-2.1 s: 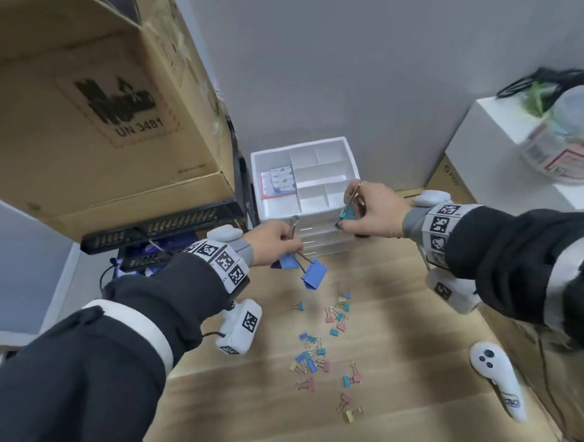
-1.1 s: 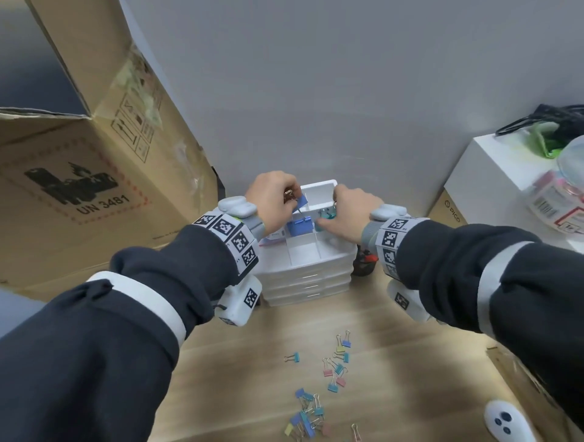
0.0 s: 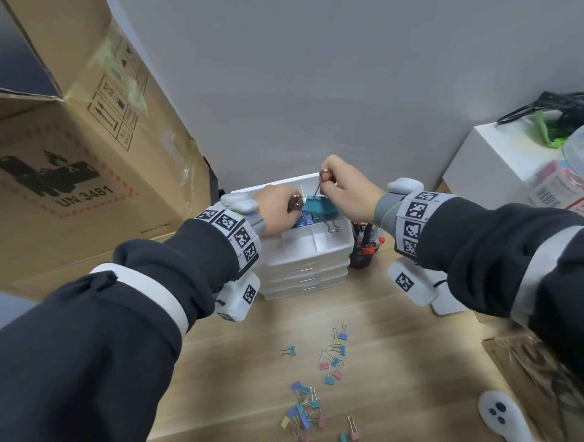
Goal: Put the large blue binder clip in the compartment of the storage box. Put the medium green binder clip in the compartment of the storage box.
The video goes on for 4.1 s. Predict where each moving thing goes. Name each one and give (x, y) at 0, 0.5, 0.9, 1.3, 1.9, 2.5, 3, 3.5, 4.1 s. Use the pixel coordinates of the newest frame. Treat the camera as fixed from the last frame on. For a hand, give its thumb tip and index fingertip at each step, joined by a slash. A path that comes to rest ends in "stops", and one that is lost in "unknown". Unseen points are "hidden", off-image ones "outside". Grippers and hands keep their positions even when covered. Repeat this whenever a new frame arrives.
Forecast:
large blue binder clips: (303, 219) (296, 217) (302, 218) (295, 216) (292, 211) stops
small teal binder clips: (335, 364) (335, 364) (335, 364) (335, 364) (335, 364) (335, 364) (335, 364) (335, 362) (338, 384)
left hand: (295, 208)/(299, 207) (292, 214)/(295, 200) (290, 209)/(293, 202) (281, 220)/(283, 194) (268, 306)/(272, 303) (291, 354)/(299, 342) (288, 358)/(290, 358) (303, 387)/(300, 376) (311, 392)/(296, 390)
right hand: (327, 182)/(324, 180) (341, 217)/(327, 197) (314, 198)/(319, 189) (320, 208)/(323, 184) (319, 303)/(315, 298) (342, 356)/(336, 351) (352, 353)/(345, 358) (332, 362)/(335, 355) (344, 360)/(341, 375)

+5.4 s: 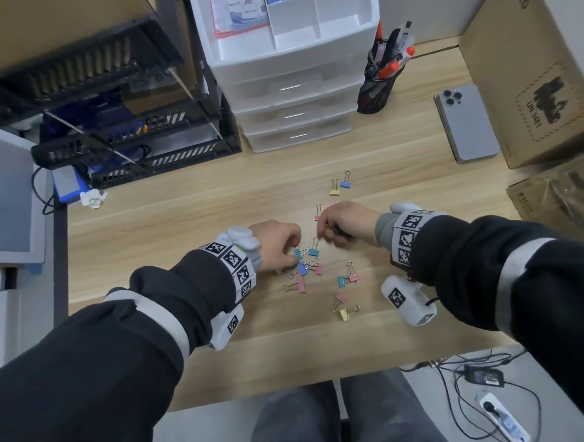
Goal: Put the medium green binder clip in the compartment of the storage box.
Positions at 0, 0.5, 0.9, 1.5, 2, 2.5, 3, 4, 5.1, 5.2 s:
small teal binder clips: (313, 252) (314, 257) (320, 253) (332, 268) (343, 280) (332, 234) (326, 219) (336, 133) hidden hidden
left hand: (298, 258)/(294, 246) (299, 261)/(300, 247) (299, 258)/(297, 248) (298, 228)/(283, 243) (292, 242)/(276, 249) (283, 236)/(277, 245) (326, 175)/(319, 186) (285, 61)/(298, 60) (233, 18)/outside (233, 18)/outside
right hand: (329, 227)/(321, 234) (322, 256)/(308, 250) (323, 259)/(313, 254) (325, 237)/(337, 249) (342, 289)/(349, 271) (331, 229)/(336, 238) (312, 203)/(307, 212) (311, 104)/(312, 118) outside outside

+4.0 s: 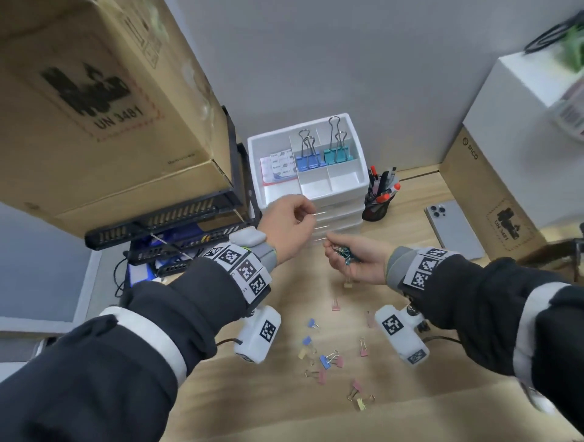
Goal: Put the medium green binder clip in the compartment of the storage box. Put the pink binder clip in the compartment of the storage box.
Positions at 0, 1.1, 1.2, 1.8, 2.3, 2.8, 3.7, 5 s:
small teal binder clips: (345, 253) hidden hidden (299, 150) (299, 150) (299, 150) hidden hidden
left hand: (310, 217)/(318, 216) (277, 183)/(274, 169) (277, 183)/(275, 169) (277, 182)/(274, 170) (275, 182)/(273, 171) (277, 193)/(273, 182) (294, 332)/(292, 331) (321, 376)/(321, 376)
right hand: (327, 234)/(328, 245) (293, 134)/(295, 136) (289, 137)/(295, 137) (292, 137)/(302, 133) (297, 139)/(305, 136) (302, 127)/(300, 131) (359, 291)/(359, 294) (365, 335)/(361, 331)

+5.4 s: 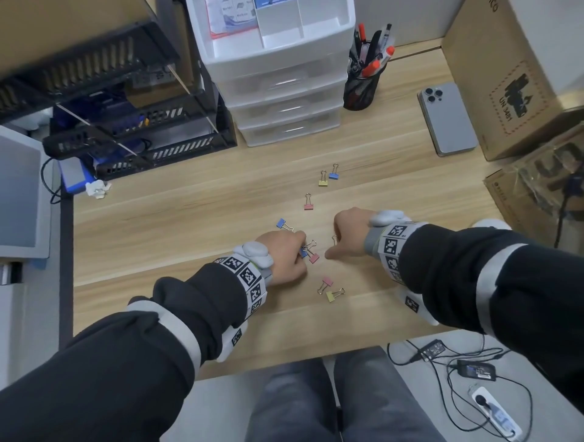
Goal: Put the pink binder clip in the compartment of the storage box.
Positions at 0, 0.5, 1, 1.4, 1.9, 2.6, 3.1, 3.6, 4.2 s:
small pink binder clips: (313, 258) (321, 268) (328, 278) (334, 251) (335, 218) hidden hidden (319, 149) (277, 55)
left hand: (298, 258)/(298, 252) (310, 262)/(316, 254) (309, 266)/(312, 257) (298, 260)/(305, 261) (290, 229)/(288, 231) (267, 215)/(245, 226) (304, 169)/(312, 166) (304, 109)/(312, 92) (222, 66)/(215, 39)
right hand: (327, 254)/(345, 243) (342, 244)/(336, 252) (330, 277)/(316, 278) (335, 257)/(345, 256) (342, 216)/(327, 226) (294, 204)/(305, 205) (295, 175)/(288, 173) (304, 125)/(306, 134) (270, 14)/(265, 16)

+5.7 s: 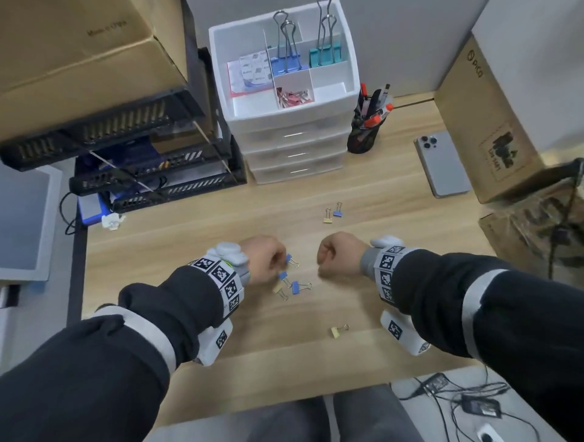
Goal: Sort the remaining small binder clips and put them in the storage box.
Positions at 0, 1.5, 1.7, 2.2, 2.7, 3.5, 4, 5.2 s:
small blue binder clips: (288, 274) (285, 272) (284, 268) (292, 265) (288, 269) (280, 263) (278, 248) hidden
left hand: (277, 265)/(281, 265) (277, 277)/(284, 279) (281, 280)/(282, 273) (283, 253)/(286, 256) (285, 276)/(285, 263) (270, 265)/(275, 260) (279, 253)/(279, 255) (289, 287)/(271, 283)
right hand: (324, 268)/(321, 265) (348, 226)/(333, 212) (345, 220)/(343, 215) (347, 225)/(351, 217) (353, 228)/(348, 237) (335, 220)/(334, 224) (322, 224)/(322, 228) (319, 231)/(325, 224)

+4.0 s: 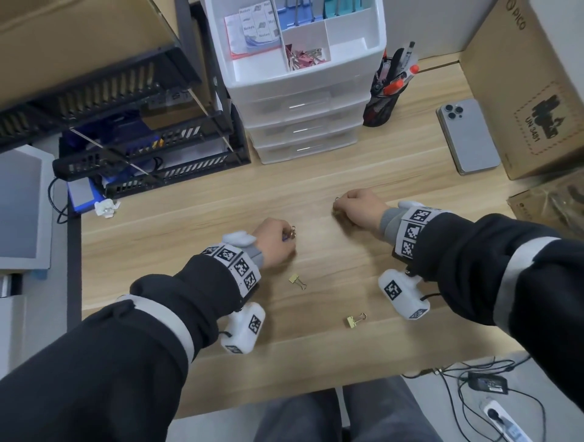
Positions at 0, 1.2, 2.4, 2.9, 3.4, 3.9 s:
small yellow binder clip: (338, 200) hidden hidden hidden (347, 226) hidden
small yellow binder clip: (295, 280) (299, 283) (296, 285) (306, 276) (339, 228) hidden
small yellow binder clip: (352, 321) (352, 321) (350, 317) (353, 279) (356, 235) (374, 117)
left hand: (289, 239)/(289, 241) (301, 275)/(282, 271) (301, 291)/(291, 281) (308, 282)/(300, 272) (349, 239)/(336, 225) (378, 95)/(344, 82)
right hand: (336, 206)/(336, 211) (332, 214)/(338, 206) (361, 323)/(356, 310) (341, 280)/(345, 286) (337, 207)/(332, 223) (359, 99)/(364, 101)

